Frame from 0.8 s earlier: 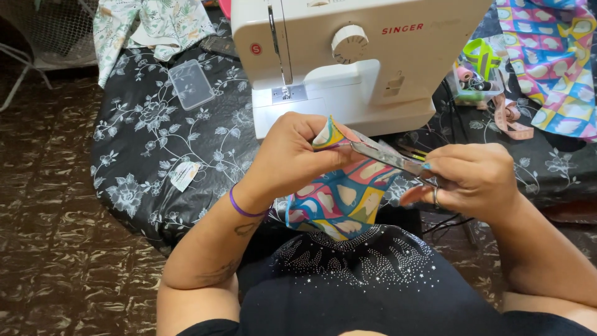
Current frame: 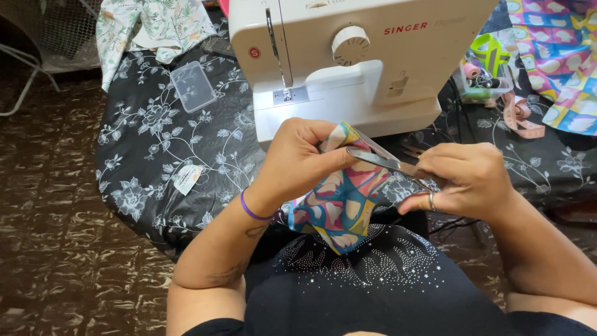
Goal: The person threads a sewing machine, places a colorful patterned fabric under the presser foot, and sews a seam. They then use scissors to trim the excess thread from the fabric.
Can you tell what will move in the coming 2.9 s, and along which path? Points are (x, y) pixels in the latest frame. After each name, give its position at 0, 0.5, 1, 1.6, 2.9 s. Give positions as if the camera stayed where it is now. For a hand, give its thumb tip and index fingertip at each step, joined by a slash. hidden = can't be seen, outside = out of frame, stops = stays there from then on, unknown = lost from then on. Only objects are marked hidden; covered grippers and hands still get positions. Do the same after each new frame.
colorful patterned fabric piece: (338, 201) (339, 195) (339, 199) (336, 195) (253, 185)
metal scissors: (401, 166) (394, 162) (395, 161) (424, 145) (383, 142)
left hand: (358, 155)/(366, 154) (365, 151)/(376, 144) (368, 153)/(373, 148) (359, 149)/(363, 146) (294, 141)/(275, 136)
right hand: (401, 214)/(425, 178) (393, 203)/(417, 175) (390, 189)/(420, 180) (404, 193)/(430, 165) (291, 126)/(294, 125)

